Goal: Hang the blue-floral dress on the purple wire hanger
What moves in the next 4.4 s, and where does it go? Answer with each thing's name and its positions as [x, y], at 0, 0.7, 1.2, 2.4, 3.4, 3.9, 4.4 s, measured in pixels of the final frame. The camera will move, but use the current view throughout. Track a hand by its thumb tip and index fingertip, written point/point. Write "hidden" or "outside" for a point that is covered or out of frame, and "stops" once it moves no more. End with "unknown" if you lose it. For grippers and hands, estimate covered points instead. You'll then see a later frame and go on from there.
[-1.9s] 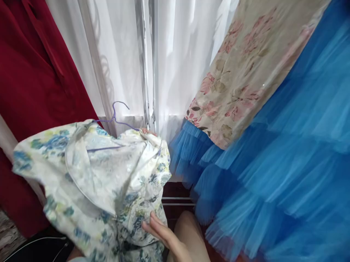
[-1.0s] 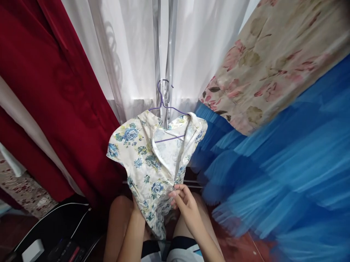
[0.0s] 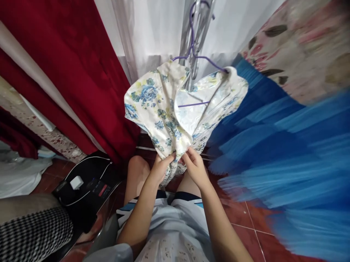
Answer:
white dress with blue floral print: [178, 116] [181, 116] [178, 117] [194, 126] [212, 159] [190, 128] [180, 117]
left hand: [176, 152]/[172, 143] [180, 159]/[182, 162] [176, 157]/[177, 159] [146, 110]/[146, 112] [203, 160]/[204, 165] [161, 123]/[163, 126] [135, 76]/[141, 76]
right hand: [182, 152]/[182, 157] [188, 136]/[188, 142] [197, 74]/[195, 86] [199, 118]/[201, 126] [234, 127]/[219, 120] [216, 66]/[212, 72] [216, 72]/[210, 72]

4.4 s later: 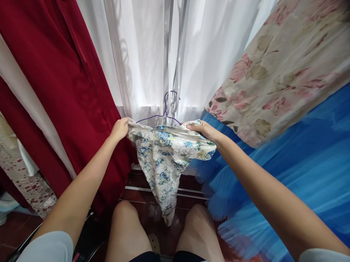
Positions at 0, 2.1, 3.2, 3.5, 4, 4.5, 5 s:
white dress with blue floral print: [167, 159] [169, 172] [172, 168] [179, 162] [172, 159] [178, 166] [178, 161]
purple wire hanger: [165, 117] [177, 115] [181, 119] stops
left hand: [129, 125]/[134, 125] [145, 173]/[146, 165] [161, 196]/[148, 186] [175, 196]/[175, 193] [171, 198]/[174, 198] [173, 144]/[177, 137] [133, 122]/[135, 122]
right hand: [187, 129]/[184, 127] [201, 143]/[207, 117] [175, 192]/[179, 206] [177, 193]/[179, 206] [183, 128]/[182, 137] [183, 136]/[181, 145] [179, 151]/[181, 158]

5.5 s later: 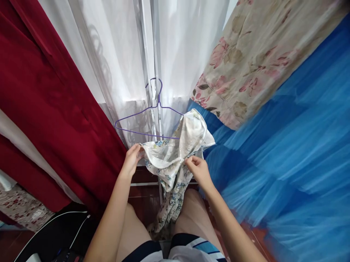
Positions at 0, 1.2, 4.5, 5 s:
white dress with blue floral print: [176, 162] [173, 200] hidden hidden
left hand: [142, 146]/[143, 147] [155, 206]/[147, 208] unknown
right hand: [184, 160]/[189, 167] [192, 190]/[189, 187] unknown

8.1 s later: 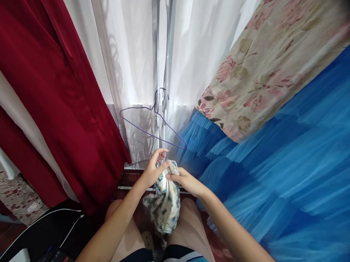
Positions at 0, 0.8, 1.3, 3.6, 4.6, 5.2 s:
white dress with blue floral print: [166, 200] [176, 174] [157, 155] [119, 189] [157, 165] [161, 160]
purple wire hanger: [154, 122] [154, 122] [154, 122] [156, 154] [168, 119] [170, 114]
left hand: [169, 161]/[170, 156] [144, 174]/[147, 179] [113, 140]/[119, 140] unknown
right hand: [166, 175]/[164, 180] [189, 123]/[196, 131] [175, 127]/[176, 127] [172, 194]/[179, 151] [181, 140]/[184, 111] [185, 134]/[186, 104]

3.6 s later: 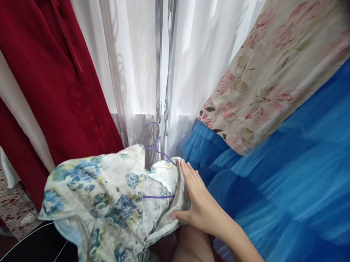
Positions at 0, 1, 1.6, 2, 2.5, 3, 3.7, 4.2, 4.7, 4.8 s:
white dress with blue floral print: [118, 204] [158, 179] [162, 173] [164, 183] [164, 178] [165, 178] [168, 167] [162, 173] [170, 159] [173, 160]
purple wire hanger: [157, 166] [170, 130] [172, 125] [168, 136] stops
right hand: [174, 212]/[181, 164] [183, 152]/[185, 123] [187, 146]/[187, 116] [193, 150]/[187, 129] [170, 184]/[165, 182] [171, 205]/[173, 220] [170, 180]/[166, 193] [171, 140]/[167, 148] [170, 155]/[169, 166] [168, 157]/[166, 166]

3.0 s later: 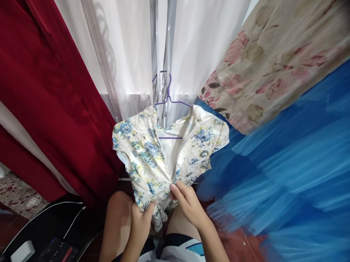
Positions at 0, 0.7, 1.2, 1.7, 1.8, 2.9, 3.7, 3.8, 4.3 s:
white dress with blue floral print: [165, 160] [169, 149] [163, 156] [172, 141] [175, 142] [180, 146] [195, 174] [177, 194] [164, 192]
left hand: [155, 200]/[152, 194] [168, 191]/[169, 194] [161, 162]/[162, 155] [146, 102]/[147, 104] [149, 105]/[149, 106] unknown
right hand: [172, 186]/[174, 199] [171, 163]/[168, 176] [173, 119]/[168, 129] [171, 137]/[170, 149] [169, 139]/[167, 149] [185, 147]/[184, 155] [180, 177]/[175, 173] [179, 180]/[172, 173] [188, 161]/[184, 160]

